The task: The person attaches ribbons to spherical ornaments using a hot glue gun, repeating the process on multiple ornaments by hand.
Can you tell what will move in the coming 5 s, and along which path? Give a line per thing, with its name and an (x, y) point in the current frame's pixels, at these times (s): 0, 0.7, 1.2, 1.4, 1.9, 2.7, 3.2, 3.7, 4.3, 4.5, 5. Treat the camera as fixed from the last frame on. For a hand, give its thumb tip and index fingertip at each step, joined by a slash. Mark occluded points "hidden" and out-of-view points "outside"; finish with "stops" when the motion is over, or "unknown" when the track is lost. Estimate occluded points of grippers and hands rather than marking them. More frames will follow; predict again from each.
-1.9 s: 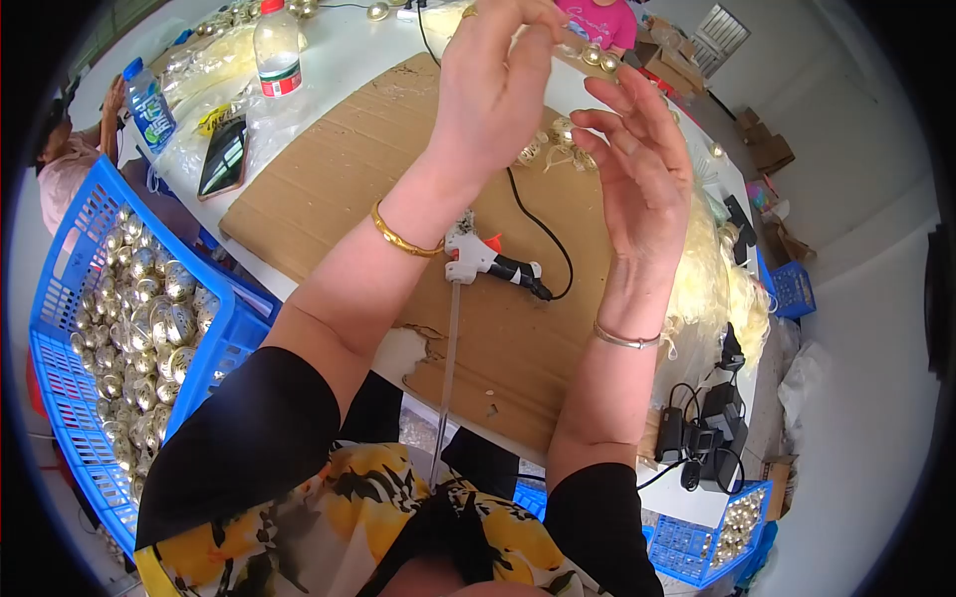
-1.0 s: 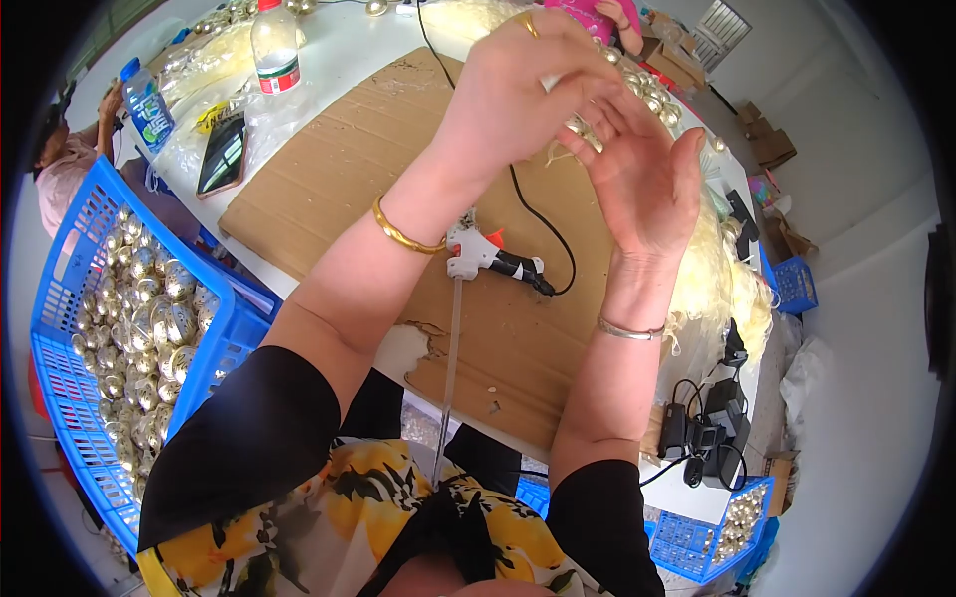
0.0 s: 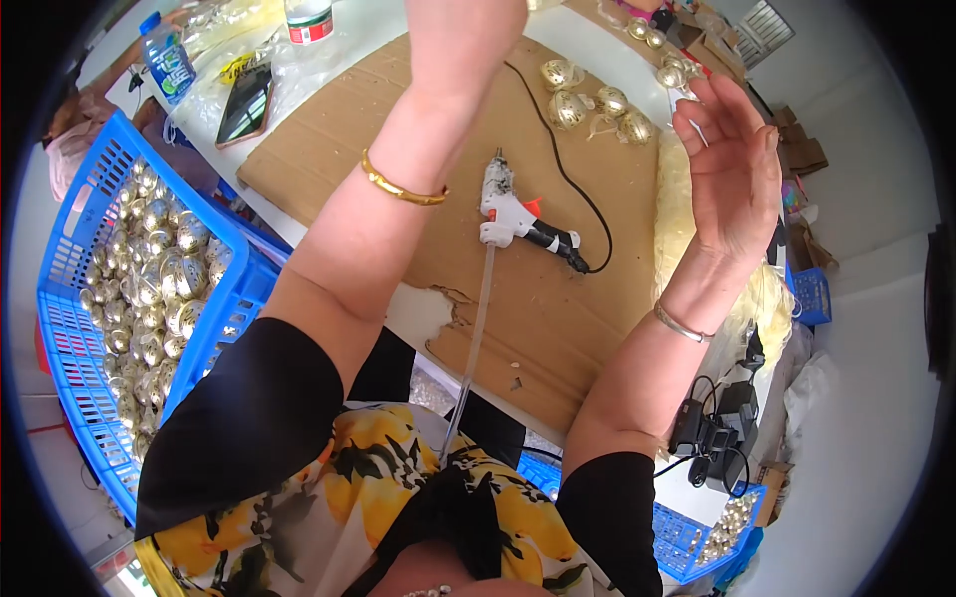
gold openwork ball ornament: (566, 109) (566, 109) (564, 99) (555, 92) (538, 116) (519, 101) (526, 124) (538, 136) (542, 145) (542, 147) (553, 170)
left hand: outside (442, 54)/(443, 31) (457, 59)/(461, 45) (489, 70)/(492, 31) (475, 76)/(500, 43) (532, 114)/(527, 69) (536, 136)/(540, 88) (528, 108)/(552, 87) (550, 134)/(562, 111) (554, 141)/(564, 119) (561, 156)/(583, 141)
right hand: (776, 132)/(718, 80) (598, 122)/(620, 107) (547, 105)/(593, 91) (546, 109)/(588, 67) (542, 147)/(569, 58) (539, 134)/(559, 68) (589, 100)/(582, 97) (627, 96)/(610, 87) (619, 98)/(616, 78) (616, 100)/(610, 85) (632, 102)/(626, 92)

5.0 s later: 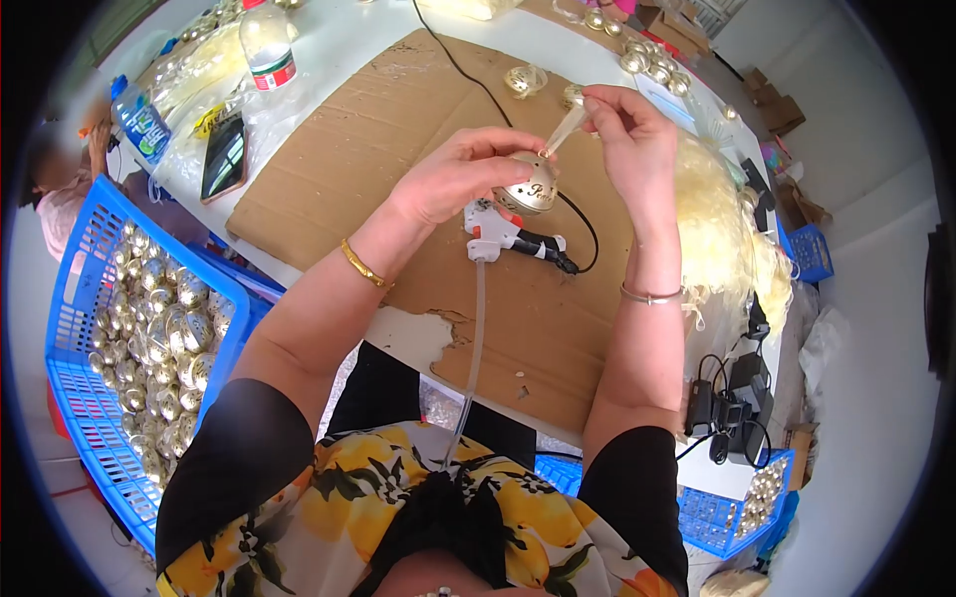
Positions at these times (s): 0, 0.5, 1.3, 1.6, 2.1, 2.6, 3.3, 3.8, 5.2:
white hot glue gun: (496, 230) (496, 230) (496, 230) (496, 230) (496, 230) (492, 227) (599, 156) (613, 132) (566, 154)
gold openwork ball ornament: (526, 182) (519, 170) (531, 181) (491, 130) (457, 114) (458, 121) (471, 136) (478, 142) (479, 140)
left hand: (530, 169)/(550, 149) (530, 176)/(537, 143) (531, 187)/(551, 143) (487, 126)/(498, 93) (449, 107)/(453, 88) (451, 111)/(459, 91) (467, 124)/(476, 106) (478, 132)/(488, 118) (484, 135)/(488, 114)
right hand: (593, 101)/(586, 92) (598, 97)/(591, 91) (551, 125)/(538, 119) (548, 134)/(541, 121) (518, 250)/(509, 196) (506, 252)/(499, 213) (603, 160)/(585, 138) (641, 155)/(587, 141) (558, 170)/(544, 185)

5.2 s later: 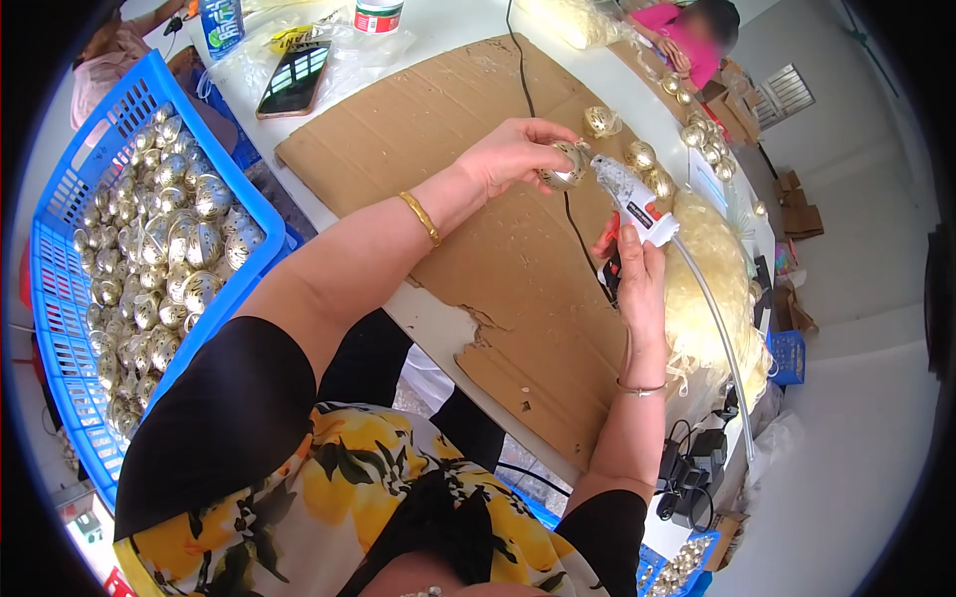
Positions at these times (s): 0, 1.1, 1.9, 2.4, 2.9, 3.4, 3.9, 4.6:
white hot glue gun: (635, 207) (637, 207) (640, 208) (635, 209) (642, 209) (639, 210) (641, 210) (587, 241)
gold openwork ball ornament: (562, 164) (560, 163) (564, 169) (564, 167) (562, 163) (563, 170) (562, 166) (524, 114)
left hand: (570, 163)/(575, 144) (573, 163)/(576, 143) (571, 168)/(575, 149) (570, 168)/(576, 146) (569, 164)/(575, 145) (571, 170)/(576, 150) (569, 169)/(577, 148) (528, 105)/(526, 93)
right hand: (630, 221)/(606, 227) (628, 225)/(611, 229) (629, 224)/(614, 227) (626, 224)/(614, 231) (632, 226)/(621, 231) (630, 226)/(619, 229) (629, 228)/(623, 229) (600, 260)/(610, 233)

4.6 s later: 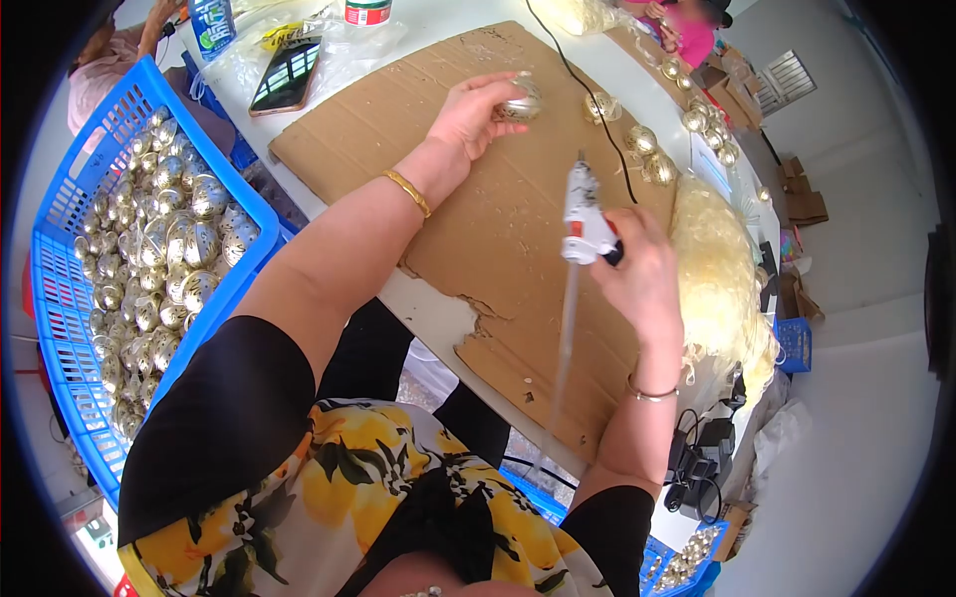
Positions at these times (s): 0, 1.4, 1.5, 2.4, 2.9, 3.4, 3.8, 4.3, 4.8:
white hot glue gun: (587, 227) (558, 240) stops
gold openwork ball ornament: (518, 100) (534, 119) (542, 123) (584, 175) (584, 167) (584, 169) (583, 167) (587, 170) (584, 152)
sheer cream ribbon bow: hidden (686, 361) (692, 365) (615, 204) (609, 168) (606, 173) (614, 168) (610, 171) (612, 159)
left hand: (522, 90)/(521, 79) (537, 107)/(536, 97) (543, 113)/(544, 101) (587, 177)/(602, 157) (587, 187)/(604, 158) (582, 194)/(604, 163) (586, 193)/(604, 164) (584, 192)/(602, 164) (588, 162)/(604, 130)
right hand: (601, 246)/(610, 217) (694, 370)/(704, 358) (698, 363)/(706, 356) (632, 199)/(628, 187) (626, 170)/(635, 155) (623, 168)/(633, 156) (644, 164)/(659, 145) (627, 168)/(639, 148) (627, 202)/(624, 166)

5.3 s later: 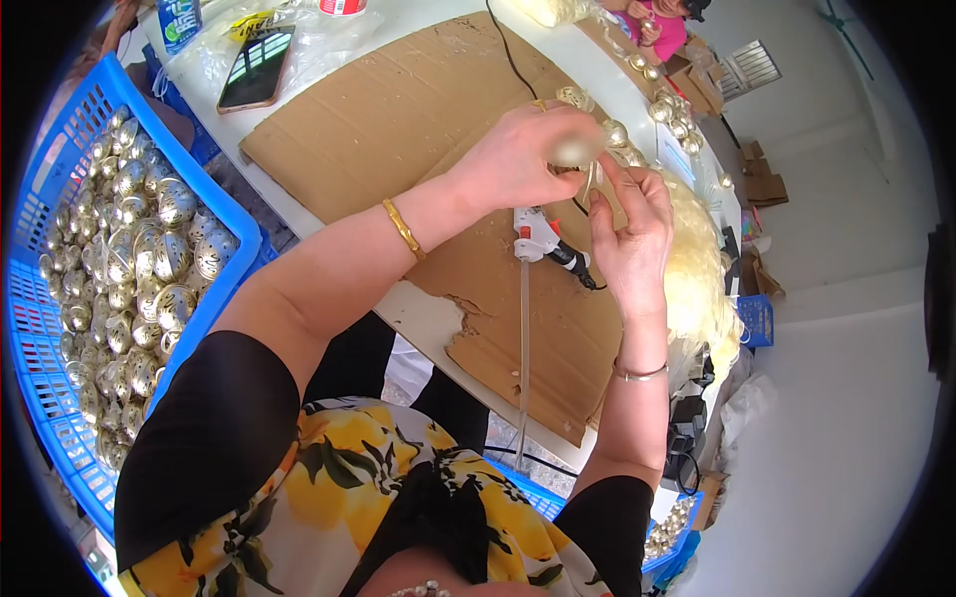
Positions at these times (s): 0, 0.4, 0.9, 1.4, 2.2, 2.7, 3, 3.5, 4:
gold openwork ball ornament: (572, 154) (572, 153) (566, 143) (562, 141) (659, 189) (729, 536) (510, 554) hidden hidden
sheer cream ribbon bow: (595, 166) (594, 166) (593, 155) (589, 145) (738, 468) (746, 552) hidden hidden hidden
left hand: (575, 167)/(592, 134) (574, 172)/(588, 137) (571, 172)/(580, 136) (565, 167)/(575, 131) (599, 189)/(614, 111) (501, 73)/(500, 70) (444, 56)/(443, 51) (429, 38)/(431, 34) (495, 81)/(493, 80)
right hand: (604, 197)/(603, 155) (605, 198)/(603, 155) (605, 196)/(603, 153) (595, 192)/(606, 157) (650, 200)/(675, 173) (729, 544)/(732, 531) (521, 551)/(515, 548) (581, 567)/(583, 566) (755, 427)/(756, 421)

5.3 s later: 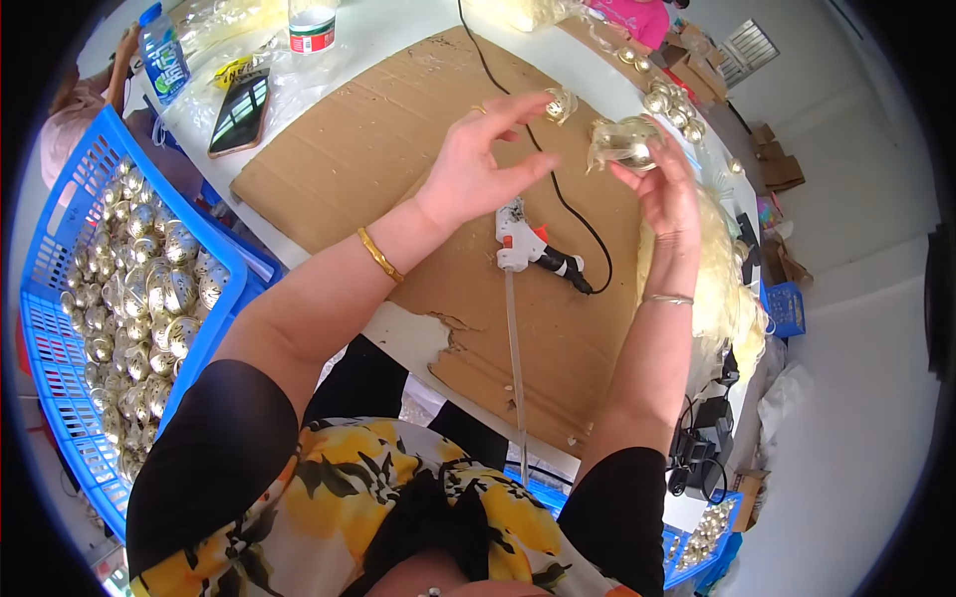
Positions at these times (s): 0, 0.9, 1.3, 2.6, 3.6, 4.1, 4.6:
gold openwork ball ornament: (630, 145) (532, 141) (538, 171) (553, 185) (558, 202) (549, 212) (557, 195)
left hand: (549, 153)/(548, 100) (544, 169)/(535, 105) (540, 195)/(548, 142) (548, 189)/(575, 166) (564, 207)/(588, 182) (564, 222)/(585, 194) (565, 228)/(588, 169)
right hand: (651, 140)/(640, 120) (565, 163)/(579, 131) (568, 166)/(571, 152) (648, 166)/(637, 142) (652, 160)/(644, 152) (624, 163)/(619, 157) (581, 171)/(572, 161)

